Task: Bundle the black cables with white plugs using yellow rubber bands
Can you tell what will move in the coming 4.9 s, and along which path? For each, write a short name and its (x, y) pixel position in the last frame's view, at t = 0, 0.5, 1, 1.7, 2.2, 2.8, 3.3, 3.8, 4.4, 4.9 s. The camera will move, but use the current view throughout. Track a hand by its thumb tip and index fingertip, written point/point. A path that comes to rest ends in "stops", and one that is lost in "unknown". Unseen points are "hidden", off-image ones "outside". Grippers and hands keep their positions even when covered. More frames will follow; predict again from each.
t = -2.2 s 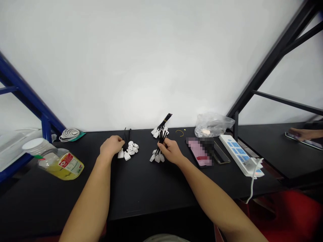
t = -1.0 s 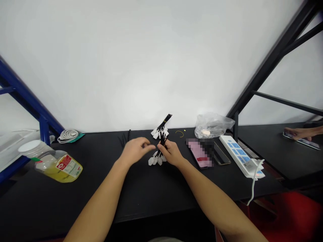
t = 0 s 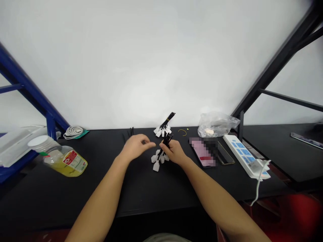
black cable with white plug: hidden hidden hidden hidden hidden (140, 141) (140, 141) (142, 140) (145, 138) (155, 147)
black cable with white plug: hidden hidden hidden hidden hidden (134, 138) (139, 127) hidden hidden hidden
black cable with white plug: hidden (140, 132) (155, 152) hidden hidden hidden hidden hidden hidden hidden
left hand: (154, 143)/(149, 145) (139, 135)/(138, 139) (156, 155)/(153, 156) (156, 153)/(156, 150) (134, 141)/(131, 144) (137, 143)/(136, 144) (137, 133)/(138, 130) (149, 137)/(148, 139) (147, 141)/(149, 133) (158, 152)/(153, 153)

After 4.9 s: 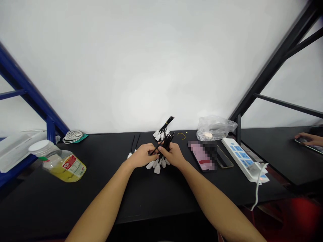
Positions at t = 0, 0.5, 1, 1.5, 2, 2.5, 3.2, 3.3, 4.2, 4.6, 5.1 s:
bunch of black cables with white plugs: (161, 155) (163, 153) (163, 155) (165, 155) (165, 155) (163, 156) (164, 154) (163, 155) (161, 154) (159, 156) (150, 152)
black cable with white plug: (131, 148) (131, 148) (131, 148) (131, 148) (131, 148) (134, 152) (154, 149) hidden hidden hidden hidden
black cable with white plug: (137, 145) (137, 145) (137, 145) (136, 149) (158, 155) hidden hidden hidden hidden hidden hidden
left hand: (157, 156)/(153, 157) (166, 167)/(167, 152) (165, 168)/(166, 153) (136, 149)/(135, 150) (161, 153)/(159, 156) (136, 150)/(135, 149) (155, 148)/(154, 145) (160, 151)/(158, 150) (168, 169)/(169, 151) (165, 148)/(161, 156) (157, 142)/(155, 146)
right hand: (159, 147)/(158, 147) (158, 148)/(160, 148) (158, 150)/(162, 153) (163, 145)/(165, 150) (161, 146)/(161, 150) (161, 146)/(162, 151) (161, 146)/(159, 146) (160, 146)/(158, 146) (155, 159)/(160, 150) (170, 138)/(169, 141) (165, 154)/(165, 154)

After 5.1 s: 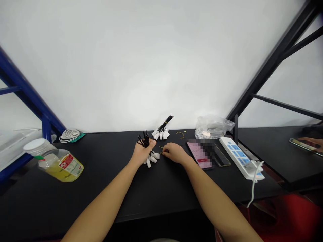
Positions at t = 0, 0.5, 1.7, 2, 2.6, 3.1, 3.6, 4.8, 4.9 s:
bunch of black cables with white plugs: (149, 151) (149, 152) (149, 152) (152, 152) (148, 153) (150, 152) (153, 152) (156, 152) (156, 152)
left hand: (155, 141)/(154, 145) (158, 143)/(157, 145) (154, 149)/(153, 149) (159, 152)/(159, 149) (159, 150)/(159, 148) (157, 143)/(156, 144) (160, 149)/(159, 146) (164, 152)/(167, 150) unknown
right hand: (163, 153)/(163, 153) (161, 145)/(162, 147) (165, 143)/(168, 140) (164, 154)/(166, 128) (150, 170)/(152, 162) (163, 145)/(168, 153) (164, 138)/(168, 145) (158, 154)/(160, 140) (156, 153)/(159, 141)

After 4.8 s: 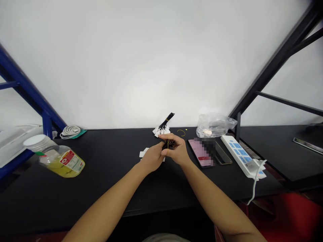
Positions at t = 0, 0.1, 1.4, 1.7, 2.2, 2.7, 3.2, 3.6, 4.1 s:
right hand: (160, 152)/(162, 138) (158, 150)/(161, 139) (171, 134)/(169, 130) (165, 141)/(165, 134) (163, 144)/(165, 132) (161, 146)/(165, 135) (166, 142)/(165, 134) (172, 138)/(174, 133) (173, 134)/(173, 125)

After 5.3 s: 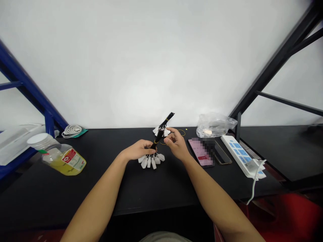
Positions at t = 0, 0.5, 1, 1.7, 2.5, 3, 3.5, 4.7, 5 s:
bunch of black cables with white plugs: (154, 149) (131, 128) (135, 127) (138, 130) (132, 138) (125, 139) stops
bunch of black cables with white plugs: (164, 125) (164, 125) (164, 125) (164, 124) (157, 144) (157, 144) (158, 148) (155, 156) (155, 158)
yellow rubber band: (156, 144) (129, 124) (135, 121) (138, 121) (137, 132) (132, 132) stops
yellow rubber band: (167, 119) (167, 119) (167, 119) (167, 119) (158, 135) (158, 135) (157, 139) (159, 144) (160, 145)
left hand: (156, 151)/(157, 152) (133, 128)/(132, 124) (139, 134)/(133, 130) (137, 129)/(138, 135) (142, 139)/(143, 143) (149, 135)/(151, 134) (152, 135)/(154, 142) (160, 140)/(159, 148) (161, 141)/(159, 153)
right hand: (164, 138)/(166, 129) (160, 143)/(160, 139) (157, 148)/(156, 145) (159, 127)/(164, 122) (162, 133)/(163, 134) (168, 143)/(168, 144) (163, 142)/(163, 143) (161, 145)/(160, 147) (161, 146)/(162, 147)

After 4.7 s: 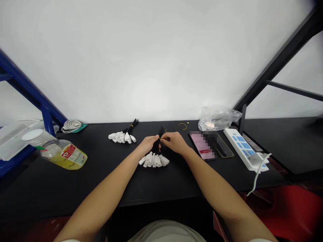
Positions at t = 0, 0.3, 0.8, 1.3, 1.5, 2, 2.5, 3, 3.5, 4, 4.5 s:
bunch of black cables with white plugs: (156, 151) (156, 152) (155, 153) (155, 151) (155, 152) (154, 152) (152, 155) (153, 155) (152, 150) (152, 145) (151, 145)
yellow rubber band: (160, 138) (161, 139) (162, 136) (162, 134) (162, 134) (161, 134) (161, 136) (162, 136) (166, 134) stops
left hand: (161, 134)/(160, 142) (162, 135)/(160, 147) (162, 138)/(165, 136) (161, 137)/(162, 132) (161, 137)/(162, 131) (160, 138)/(161, 134) (158, 144)/(160, 132) (159, 146)/(160, 132) (156, 135)/(157, 131) (159, 130)/(156, 130) (140, 125)/(140, 122)
right hand: (162, 140)/(161, 141) (162, 140)/(163, 141) (165, 136)/(166, 137) (166, 133)/(167, 134) (167, 133)/(167, 134) (166, 135)/(165, 136) (162, 138)/(162, 139) (165, 136)/(165, 137) (169, 136)/(168, 136) (168, 138)/(168, 139) (167, 137)/(166, 136)

